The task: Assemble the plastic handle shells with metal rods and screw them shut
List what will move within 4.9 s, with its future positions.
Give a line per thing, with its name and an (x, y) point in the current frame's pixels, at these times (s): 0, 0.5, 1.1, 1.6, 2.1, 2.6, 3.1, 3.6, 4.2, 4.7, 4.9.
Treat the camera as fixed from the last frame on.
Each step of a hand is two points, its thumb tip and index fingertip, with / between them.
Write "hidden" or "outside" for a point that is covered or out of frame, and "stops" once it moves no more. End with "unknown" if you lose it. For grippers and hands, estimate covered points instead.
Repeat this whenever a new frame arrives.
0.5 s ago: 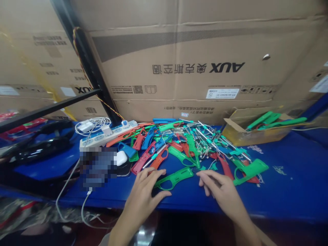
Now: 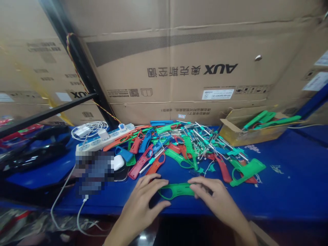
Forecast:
green plastic handle shell: (178, 190) (178, 190) (178, 192) (177, 193) (172, 195) stops
metal rod with teal collar and wire: hidden hidden hidden (216, 118) (139, 189) (149, 180) (149, 182) (144, 191) (148, 192) stops
left hand: (169, 202)/(170, 184) (168, 198)/(167, 184) (162, 187)/(163, 186) (159, 185)/(161, 182) (168, 202)/(173, 189) (153, 183)/(155, 179) (151, 186)/(154, 181) (148, 193)/(151, 190) (154, 194)/(157, 191) stops
right hand: (190, 185)/(186, 186) (202, 171)/(197, 172) (206, 146)/(203, 142) (220, 123)/(215, 122) (162, 186)/(163, 179) (176, 200)/(177, 181) (179, 186)/(178, 186) (176, 192)/(177, 195) (179, 197)/(178, 199) (179, 197)/(179, 201) (181, 195)/(181, 198)

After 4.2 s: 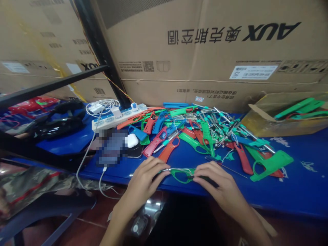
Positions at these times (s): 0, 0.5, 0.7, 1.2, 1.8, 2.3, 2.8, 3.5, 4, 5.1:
green plastic handle shell: (184, 175) (185, 176) (186, 176) (187, 177) (186, 173) (186, 172) (187, 172) (187, 171) (187, 172) (189, 169)
metal rod with teal collar and wire: (163, 171) (163, 172) (162, 171) (164, 172) (164, 170) (168, 168) stops
left hand: (169, 173)/(172, 171) (169, 174)/(172, 172) (169, 173)/(172, 171) (165, 174)/(173, 171) (170, 172)/(173, 170) (169, 171)/(177, 167) (172, 171)/(179, 168) (171, 170)/(178, 166) stops
right hand: (196, 179)/(193, 180) (195, 179)/(194, 182) (198, 178)/(198, 180) (197, 180)/(197, 182) (197, 177)/(194, 180) (196, 174)/(194, 177) (197, 173)/(194, 176) (197, 173)/(194, 176) (197, 171)/(194, 175) (199, 180)/(193, 172)

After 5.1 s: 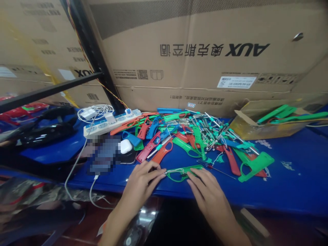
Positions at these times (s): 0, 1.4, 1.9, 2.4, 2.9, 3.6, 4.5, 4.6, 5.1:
metal rod with teal collar and wire: (161, 172) (153, 175) (151, 174) (156, 174) (160, 173) (155, 174) (153, 175) stops
teal plastic trigger: hidden hidden hidden hidden hidden (177, 117) (175, 178) (172, 177) (175, 175)
left hand: (164, 175)/(169, 172) (173, 167)/(173, 169) (174, 169)/(174, 171) (160, 150)/(160, 149) (186, 131)/(184, 124) (178, 119)/(179, 114) (170, 175)/(169, 177) (168, 176)/(166, 178) (170, 173)/(168, 175)
right hand: (191, 183)/(186, 176) (187, 180)/(184, 172) (183, 180)/(183, 173) (184, 183)/(183, 173) (186, 181)/(185, 171) (188, 181)/(186, 170) (188, 185)/(185, 176) stops

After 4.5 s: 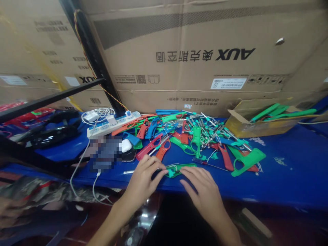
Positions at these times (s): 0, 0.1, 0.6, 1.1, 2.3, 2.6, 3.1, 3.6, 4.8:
metal rod with teal collar and wire: (150, 171) (149, 170) (150, 171) (151, 170) (151, 165) (151, 164) (151, 166) (149, 169) (148, 171)
left hand: (166, 170)/(165, 172) (164, 171)/(162, 173) (166, 168)/(164, 171) (170, 169)/(166, 169) (169, 165)/(165, 166) (169, 165)/(165, 165) (170, 166)/(166, 165) (168, 164)/(164, 166) (169, 166)/(167, 167)

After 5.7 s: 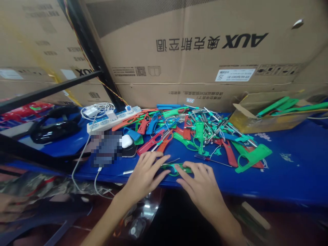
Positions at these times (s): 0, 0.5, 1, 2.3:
metal rod with teal collar and wire: (150, 169) (151, 167) (152, 166) (155, 166)
left hand: (167, 170)/(170, 157) (159, 165)/(162, 166) (162, 166)/(163, 166) (162, 167)/(164, 161)
right hand: (179, 178)/(175, 167) (180, 177)/(175, 166) (180, 177)/(175, 167) (194, 178)/(189, 173)

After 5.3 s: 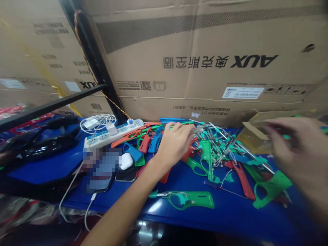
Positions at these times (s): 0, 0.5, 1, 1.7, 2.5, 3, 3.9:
small metal spring part: hidden (202, 135) (214, 141) (216, 145) (216, 145) (216, 144) (217, 146)
left hand: (195, 133)/(195, 129) (200, 139)/(202, 139) (214, 144)/(214, 148) (221, 149)/(217, 151) (215, 141)/(210, 151) (212, 140)/(215, 153) (216, 145)/(217, 157)
right hand: (266, 131)/(264, 126) (215, 141)/(214, 138) (219, 143)/(219, 139) (220, 147)/(223, 146) (219, 147)/(219, 148) (222, 146)/(222, 147) (222, 147)/(223, 147)

